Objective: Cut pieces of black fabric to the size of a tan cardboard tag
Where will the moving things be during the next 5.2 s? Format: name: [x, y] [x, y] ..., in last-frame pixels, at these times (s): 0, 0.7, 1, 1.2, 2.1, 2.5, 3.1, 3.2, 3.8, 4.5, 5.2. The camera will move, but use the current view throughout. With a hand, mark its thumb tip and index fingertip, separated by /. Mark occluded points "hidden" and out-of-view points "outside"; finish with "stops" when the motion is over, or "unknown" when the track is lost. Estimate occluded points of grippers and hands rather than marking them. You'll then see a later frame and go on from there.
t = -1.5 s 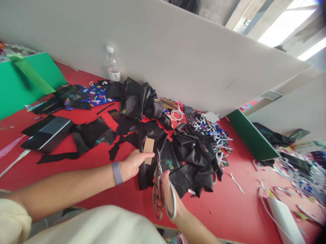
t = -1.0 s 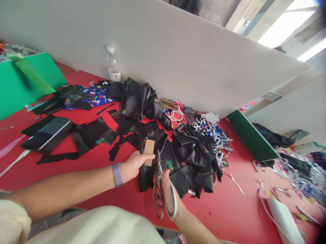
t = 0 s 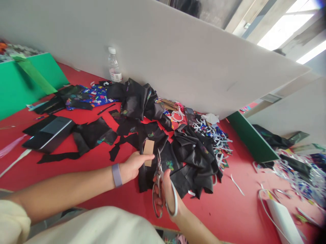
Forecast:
right hand: [168, 168]/[152, 180] [167, 167]/[154, 181] [168, 166]/[153, 178] [168, 165]/[152, 178] [169, 165]/[153, 177] [168, 165]/[154, 178] [167, 164]/[155, 179] [168, 164]/[155, 178] stops

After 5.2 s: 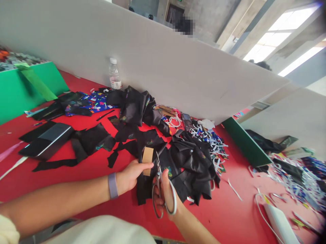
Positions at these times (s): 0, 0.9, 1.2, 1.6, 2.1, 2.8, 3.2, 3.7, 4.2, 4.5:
large metal scissors: [160, 181] [160, 180] [160, 180] [160, 178] [161, 178] [161, 177] [179, 173] [169, 151] [174, 153] [158, 143]
tan cardboard tag: [147, 159] [148, 159] [148, 160] [149, 160] [149, 161] [149, 161] [143, 165] [147, 162] stops
black fabric piece with colorful prints: [155, 170] [155, 170] [155, 171] [156, 171] [156, 171] [156, 172] [154, 166] [154, 167] [155, 167] [156, 163]
left hand: [157, 164]/[155, 164] [157, 165]/[155, 164] [157, 165]/[155, 164] [157, 165]/[156, 166] [158, 166]/[156, 167] [157, 166]/[156, 168] [151, 168]/[150, 167] [139, 160]/[139, 159] [138, 159]/[140, 153] [149, 182]/[151, 160]
right hand: [167, 167]/[153, 182] [167, 166]/[153, 181] [167, 166]/[153, 181] [167, 166]/[153, 180] [167, 165]/[154, 180] [165, 165]/[154, 180] [170, 171]/[175, 173] [170, 156]/[173, 154] [173, 157]/[174, 151] [161, 148]/[160, 140]

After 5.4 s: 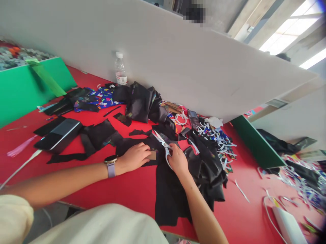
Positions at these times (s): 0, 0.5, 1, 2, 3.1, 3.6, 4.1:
large metal scissors: [166, 146] [167, 147] [161, 149] [157, 148] [144, 152] [144, 155] [143, 160]
tan cardboard tag: [151, 155] [154, 153] [144, 153] [144, 153] [144, 153] [139, 149] [142, 150]
black fabric piece with colorful prints: [160, 158] [161, 158] [157, 160] [150, 160] [144, 161] [146, 161] [151, 145]
left hand: [149, 159]/[150, 157] [150, 155]/[152, 151] [135, 141]/[137, 139] [132, 148]/[127, 147] unknown
right hand: [170, 154]/[168, 146] [170, 155]/[170, 147] [168, 158]/[164, 147] [160, 154]/[160, 146] [148, 155]/[147, 149] [151, 156]/[146, 151] [149, 158]/[145, 155]

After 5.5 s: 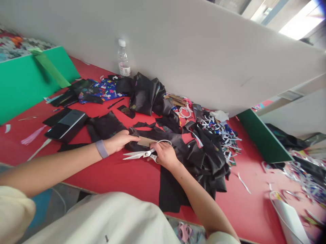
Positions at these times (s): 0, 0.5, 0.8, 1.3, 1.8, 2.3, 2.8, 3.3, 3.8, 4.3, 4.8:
large metal scissors: [148, 153] [150, 153] [153, 136] [157, 129] [151, 145] [152, 158] [151, 160] [175, 146] [189, 151] [171, 181] [168, 172]
tan cardboard tag: [147, 142] [144, 142] hidden hidden hidden [143, 150] [143, 147] [144, 145] [142, 145] [141, 142] [141, 142]
black fabric piece with colorful prints: [153, 138] [152, 137] [145, 140] [151, 135] [146, 138] [151, 141] [156, 142] [160, 142] [162, 145] stops
left hand: [144, 139]/[141, 137] [142, 138]/[143, 138] [128, 130]/[137, 133] [132, 136]/[138, 131] [149, 145]/[151, 141] [152, 146]/[152, 148] [154, 146]/[155, 147] [149, 144]/[152, 141] [147, 144]/[149, 141] [146, 141]/[148, 138] [145, 140]/[147, 136]
right hand: [149, 155]/[151, 149] [156, 147]/[152, 148] [158, 140]/[155, 135] [157, 135]/[157, 129] [157, 146]/[154, 141] [157, 153]/[154, 153] [159, 153]/[154, 154] [174, 152]/[177, 147] [180, 153]/[184, 151] [175, 167]/[163, 188] [175, 157]/[162, 178]

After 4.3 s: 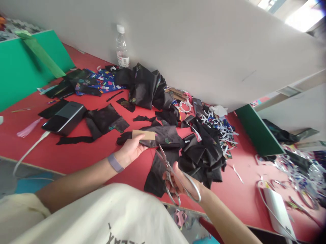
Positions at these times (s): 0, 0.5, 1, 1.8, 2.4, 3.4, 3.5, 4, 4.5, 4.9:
large metal scissors: [171, 172] [168, 164] [167, 161] stops
right hand: [175, 159]/[163, 179] [175, 150]/[163, 170] [174, 147]/[162, 167] [175, 148]/[162, 167] [174, 149]/[162, 167] [175, 147]/[160, 165] [175, 147]/[161, 165] [175, 148]/[160, 166] stops

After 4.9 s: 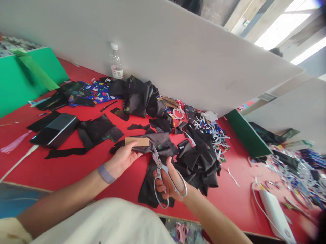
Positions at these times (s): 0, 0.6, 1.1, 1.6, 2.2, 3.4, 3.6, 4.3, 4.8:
large metal scissors: [161, 169] [160, 169] [161, 170] [160, 168] [161, 170] [161, 174] [161, 174] stops
left hand: [139, 143]/[141, 138] [140, 143]/[142, 138] [139, 143]/[141, 138] [139, 142]/[141, 138] [140, 142]/[141, 138] [139, 143]/[141, 138] [139, 143]/[141, 138] [138, 152]/[140, 150] [152, 160]/[149, 166]
right hand: [170, 156]/[156, 176] [170, 155]/[155, 174] [169, 158]/[157, 176] [170, 155]/[154, 173] [169, 158]/[157, 176] [169, 161]/[157, 179] [169, 162]/[157, 180] stops

